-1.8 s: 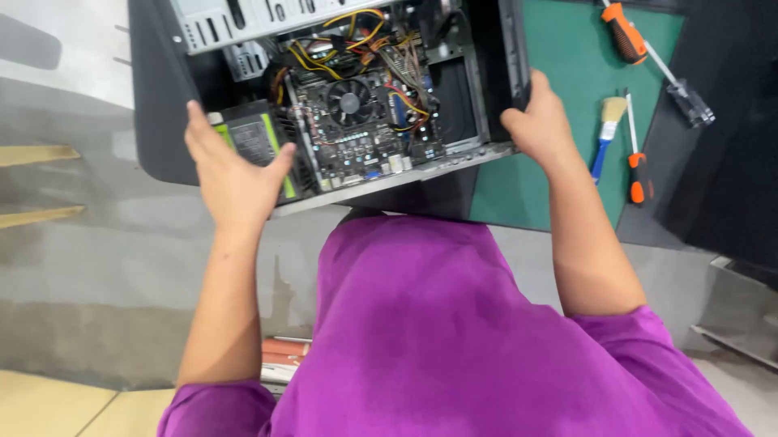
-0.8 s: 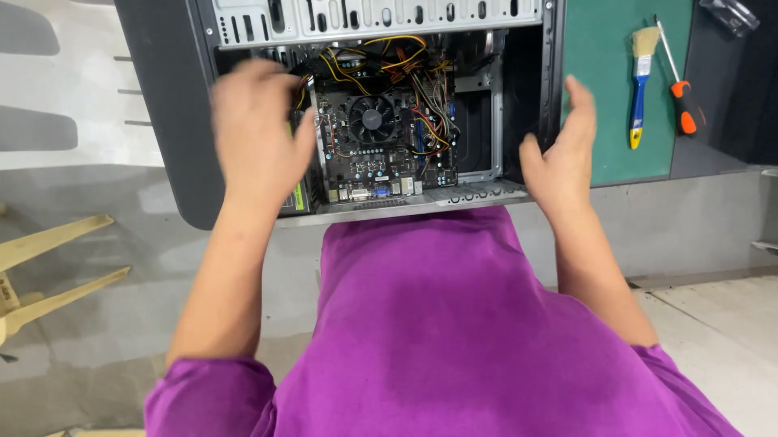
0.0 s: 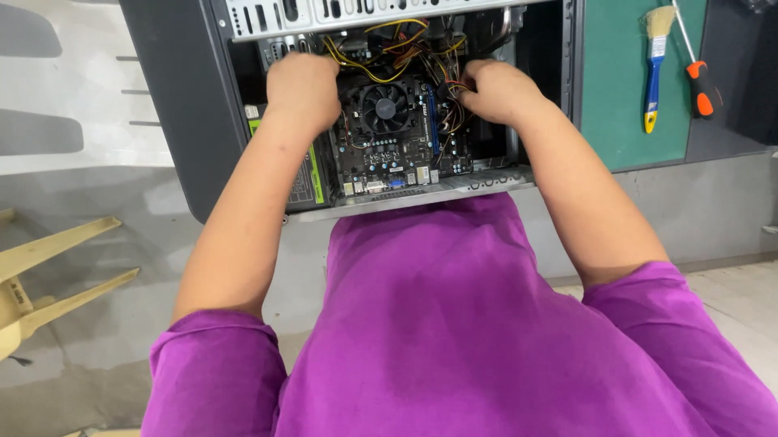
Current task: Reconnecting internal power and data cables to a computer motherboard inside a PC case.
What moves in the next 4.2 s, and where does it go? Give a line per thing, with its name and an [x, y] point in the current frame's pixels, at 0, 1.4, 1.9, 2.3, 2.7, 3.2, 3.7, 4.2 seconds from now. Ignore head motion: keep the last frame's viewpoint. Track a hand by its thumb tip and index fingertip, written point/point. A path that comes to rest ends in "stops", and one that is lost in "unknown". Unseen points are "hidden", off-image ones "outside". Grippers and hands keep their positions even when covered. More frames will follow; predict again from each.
multicolored 24-pin power cable: [395, 51] [345, 57] [156, 51] [354, 6] stops
thin yellow-black CPU power cable: [365, 70] [373, 78] [227, 58] [223, 122] stops
red-yellow drive power cables: [404, 34] [404, 34] [404, 34] [404, 34] [420, 37] [408, 76] [197, 94] [196, 80]
bundle of thin front-panel wires: [450, 83] [458, 65] [453, 67] [451, 69] [453, 64] [470, 86] [469, 83] [464, 73]
left hand: [314, 97]/[325, 90] [329, 83]/[317, 102] [150, 46]/[217, 110] [358, 77]/[365, 73] [441, 51]/[398, 23] [396, 107]/[387, 87] [117, 83]/[156, 77] [223, 162]/[221, 182]
right hand: [463, 95]/[471, 89] [472, 81]/[472, 73] [459, 90]/[468, 70] [460, 93]/[468, 77] [455, 91]/[467, 72] [485, 145]/[475, 82] [501, 81]/[489, 63] [469, 110]/[479, 50]

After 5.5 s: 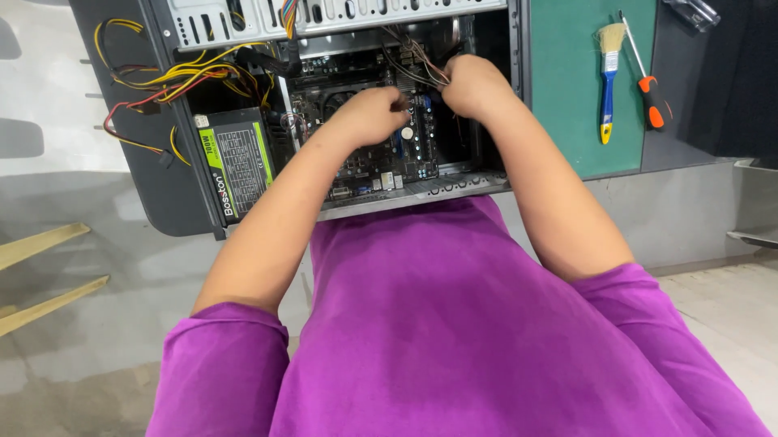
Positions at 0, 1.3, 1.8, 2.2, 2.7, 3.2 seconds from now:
thin black header cable with pale wires: [401, 73] [378, 95] [369, 93] [371, 64] [362, 61] hidden
left hand: [408, 115]/[403, 109] [420, 154]/[430, 133] [353, 152]/[378, 137] [435, 108]/[411, 115] [376, 133]/[397, 119] [436, 75]/[435, 63]
right hand: [446, 87]/[446, 94] [465, 89]/[454, 75] [465, 94]/[449, 79] [455, 97]/[445, 84] [452, 99]/[441, 83] [452, 100]/[438, 83]

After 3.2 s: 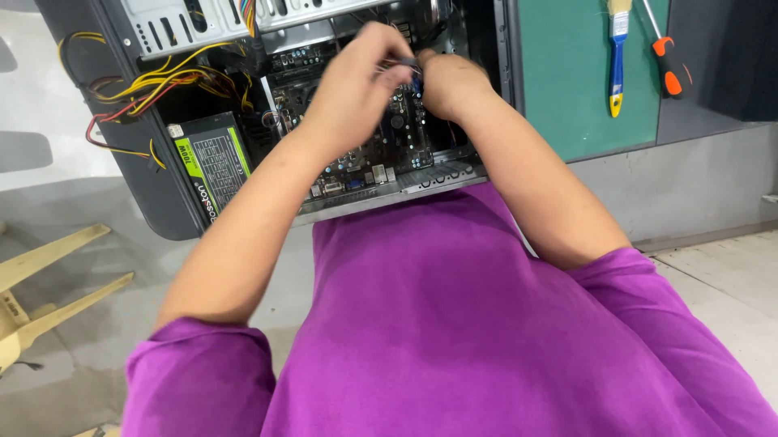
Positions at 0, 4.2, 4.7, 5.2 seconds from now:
bundle of thin front-panel wires: [413, 58] [427, 48] [419, 46] [415, 43]
thin black header cable with pale wires: hidden [364, 80] [369, 67] [367, 62]
left hand: [408, 70]/[405, 58] [408, 155]/[412, 143] [428, 105]/[432, 92] [454, 96]/[454, 98]
right hand: [438, 89]/[423, 70] [449, 67]/[457, 64] [423, 64]/[430, 77] [417, 63]/[434, 69]

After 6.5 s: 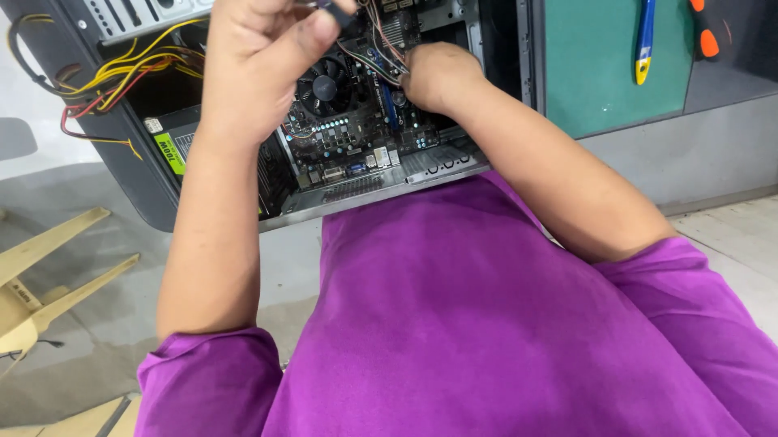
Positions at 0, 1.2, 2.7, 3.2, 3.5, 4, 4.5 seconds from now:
bundle of thin front-panel wires: [384, 44] [387, 37] [387, 35] [393, 40] [409, 12] [406, 15] [411, 18]
thin black header cable with pale wires: [365, 61] [358, 48] [374, 71] [377, 60] [376, 18] hidden hidden
left hand: [336, 18]/[344, 4] [409, 87]/[407, 87] [402, 117]/[397, 105] [414, 140]/[424, 120] [416, 156]/[433, 143] [418, 130]/[426, 134] [428, 137]/[421, 138]
right hand: [406, 76]/[414, 78] [393, 63]/[421, 79] [393, 49]/[403, 71] [413, 89]/[413, 84] [437, 37]/[439, 34] [444, 35]/[449, 27] [449, 36]/[453, 30]

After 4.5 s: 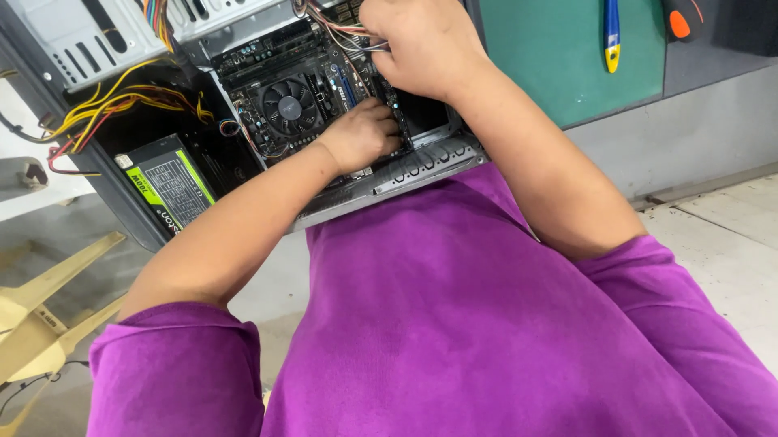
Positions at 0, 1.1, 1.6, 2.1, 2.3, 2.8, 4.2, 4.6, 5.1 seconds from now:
left hand: [394, 143]/[387, 145] [398, 141]/[388, 144] [404, 138]/[393, 141] [406, 138]/[397, 139] [404, 140]/[391, 142] [414, 138]/[402, 137] [407, 138]/[403, 140] [406, 150]/[404, 136] [415, 151]/[405, 137]

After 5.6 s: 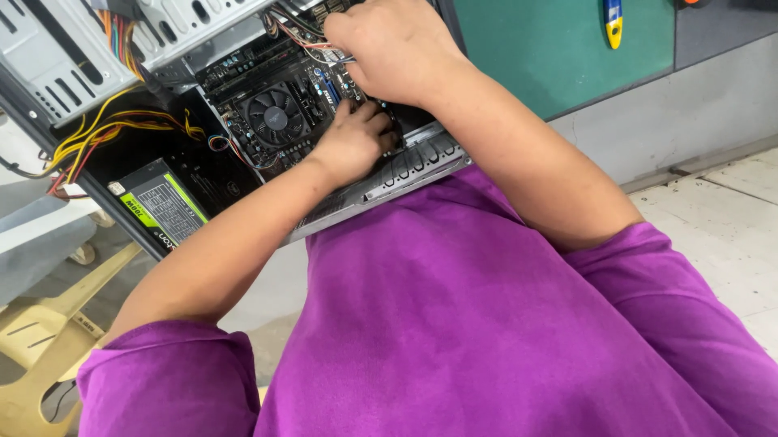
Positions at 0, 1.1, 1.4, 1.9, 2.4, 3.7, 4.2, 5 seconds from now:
left hand: [391, 146]/[393, 135] [388, 141]/[384, 141] [389, 143]/[383, 143] [398, 145]/[391, 138] [380, 136]/[375, 140] [385, 144]/[381, 143] [388, 141]/[382, 142] [386, 137]/[392, 133]

